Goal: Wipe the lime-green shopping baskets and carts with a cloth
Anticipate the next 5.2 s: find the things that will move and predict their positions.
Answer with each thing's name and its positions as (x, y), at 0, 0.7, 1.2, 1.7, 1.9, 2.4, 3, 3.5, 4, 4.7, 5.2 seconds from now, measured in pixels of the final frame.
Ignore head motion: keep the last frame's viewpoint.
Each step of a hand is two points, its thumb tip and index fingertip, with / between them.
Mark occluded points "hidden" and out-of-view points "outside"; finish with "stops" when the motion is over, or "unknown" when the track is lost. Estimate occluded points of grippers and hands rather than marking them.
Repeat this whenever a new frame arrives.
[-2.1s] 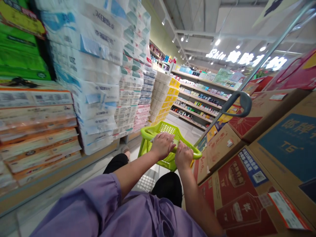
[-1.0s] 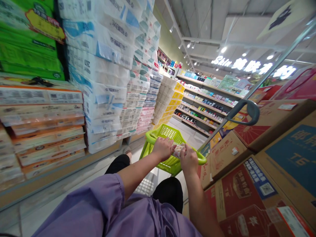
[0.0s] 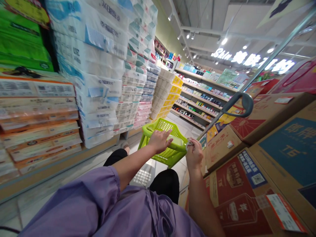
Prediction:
lime-green shopping cart: (165, 141) (165, 141) (164, 141) (166, 137) (167, 137) (172, 138) (171, 143) (170, 142) (170, 142) (171, 141) (168, 140)
small grayish cloth: (189, 144) (182, 144) (183, 143) (178, 141) (183, 140) (173, 139) (156, 136) (162, 141) (167, 143) (160, 140) (162, 142)
left hand: (172, 140)/(171, 131) (170, 139)/(169, 134) (164, 131)/(164, 128) (179, 143)/(180, 138) (178, 141)/(178, 138) (168, 133)/(168, 133) (156, 134)/(153, 138) (153, 132)/(151, 137) (153, 132)/(151, 136) (153, 129)/(151, 134) (144, 124)/(145, 124)
right hand: (193, 145)/(189, 141) (184, 145)/(181, 142) (184, 144)/(182, 143) (178, 144)/(178, 141) (184, 140)/(181, 139) (173, 141)/(171, 137) (158, 147)/(154, 141) (165, 144)/(163, 138) (166, 144)/(164, 139) (163, 144)/(160, 136) (164, 145)/(162, 138)

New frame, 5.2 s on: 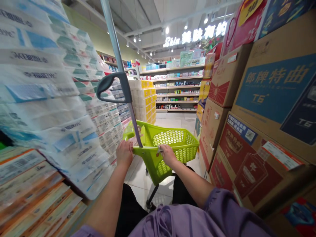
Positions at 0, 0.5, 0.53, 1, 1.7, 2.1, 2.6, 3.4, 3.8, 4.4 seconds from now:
small grayish cloth: (160, 150) (140, 156) (140, 156) (134, 152) (147, 154) (148, 154) (150, 154) (146, 158) (144, 159) (147, 160)
left hand: (133, 145)/(134, 144) (141, 156)/(138, 148) (141, 157)/(138, 149) (137, 153)/(136, 151) (140, 153)/(139, 145) (140, 153)/(142, 147) (135, 151)/(137, 144) (134, 148)/(136, 145) (136, 150)/(137, 144) (136, 157)/(138, 146)
right hand: (163, 152)/(158, 147) (140, 154)/(141, 152) (138, 154)/(139, 152) (138, 144)/(137, 146) (148, 153)/(146, 153) (151, 156)/(148, 145) (149, 155)/(145, 154) (146, 160)/(144, 161) (146, 164)/(145, 162) (147, 162)/(145, 161)

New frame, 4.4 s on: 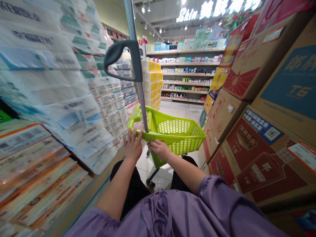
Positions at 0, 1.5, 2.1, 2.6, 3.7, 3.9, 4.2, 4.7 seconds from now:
small grayish cloth: (150, 145) (150, 139) (149, 138) (151, 134) (162, 137) (152, 136) (156, 136) (166, 137)
right hand: (150, 148)/(148, 146) (152, 145)/(150, 143) (152, 141)/(148, 139) (152, 134)/(150, 132) (164, 135)/(160, 134) (154, 136)/(151, 132) (158, 136)/(155, 134) (167, 137)/(164, 137)

